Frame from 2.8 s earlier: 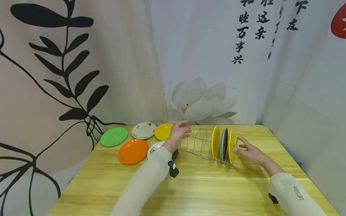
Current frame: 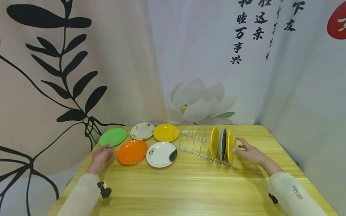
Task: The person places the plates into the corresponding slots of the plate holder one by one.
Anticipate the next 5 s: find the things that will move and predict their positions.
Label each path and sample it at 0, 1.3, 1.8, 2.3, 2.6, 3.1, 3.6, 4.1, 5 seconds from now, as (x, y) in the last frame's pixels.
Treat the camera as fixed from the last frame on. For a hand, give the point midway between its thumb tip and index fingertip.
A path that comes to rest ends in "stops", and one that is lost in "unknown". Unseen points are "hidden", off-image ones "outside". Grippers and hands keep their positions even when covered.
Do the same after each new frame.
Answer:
orange plate: (132, 152) (132, 152) (132, 152) (129, 152) (129, 154) (128, 154) (127, 153) (131, 143) (154, 127)
left hand: (108, 147) (115, 154) (115, 154) (112, 153) (112, 154) (111, 150) (112, 145) (114, 139) (139, 124)

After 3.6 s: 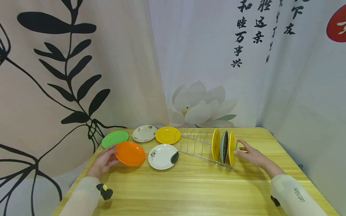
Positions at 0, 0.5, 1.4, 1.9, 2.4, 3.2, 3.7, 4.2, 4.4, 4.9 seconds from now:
orange plate: (130, 154) (133, 144) (156, 129) (174, 125) (188, 125) (203, 130) (207, 135) (208, 142) stops
left hand: (114, 147) (117, 140) (141, 125) (159, 122) (175, 121) (193, 124) (201, 129) (197, 132) (195, 132) (184, 128)

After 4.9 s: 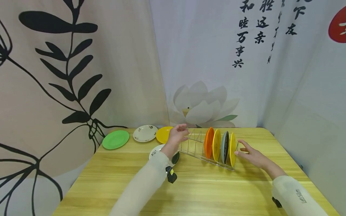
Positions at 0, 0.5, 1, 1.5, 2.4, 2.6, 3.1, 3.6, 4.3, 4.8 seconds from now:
white plate with dark green patch: (157, 151) (157, 151) (157, 151) (157, 151) (157, 151) (157, 151) (163, 156) (162, 157) (160, 159) (161, 160)
left hand: (185, 128) (162, 127) (144, 135) (138, 144) (145, 155) (146, 156) (148, 156) (147, 157) stops

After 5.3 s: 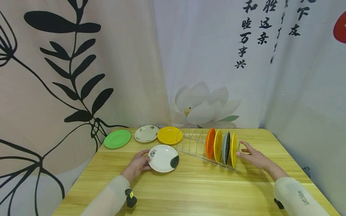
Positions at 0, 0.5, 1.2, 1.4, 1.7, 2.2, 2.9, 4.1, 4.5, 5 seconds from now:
white plate with dark green patch: (163, 158) (160, 156) (157, 139) (159, 134) (164, 129) (176, 125) (192, 125) (203, 141) stops
left hand: (147, 155) (145, 150) (140, 136) (143, 132) (149, 126) (162, 121) (180, 120) (195, 129) (189, 127) (177, 124)

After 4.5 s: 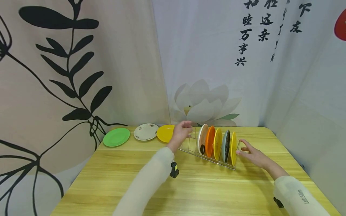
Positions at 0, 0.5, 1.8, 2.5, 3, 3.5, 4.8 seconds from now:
yellow plate: (166, 133) (166, 133) (166, 133) (174, 129) (174, 128) (176, 128) (162, 134)
left hand: (189, 126) (176, 122) (154, 135) (156, 137) (158, 137) (159, 137) (151, 138)

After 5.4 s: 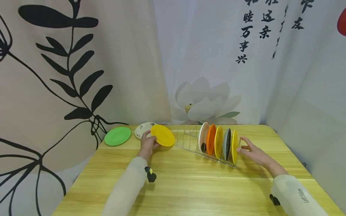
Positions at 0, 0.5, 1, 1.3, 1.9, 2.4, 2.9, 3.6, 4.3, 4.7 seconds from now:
yellow plate: (163, 136) (163, 134) (160, 131) (160, 127) (164, 120) (170, 118) (180, 117) (190, 122) (194, 129) (195, 133)
left hand: (151, 134) (150, 131) (147, 128) (147, 125) (150, 117) (156, 115) (167, 113) (180, 117) (186, 123) (188, 126)

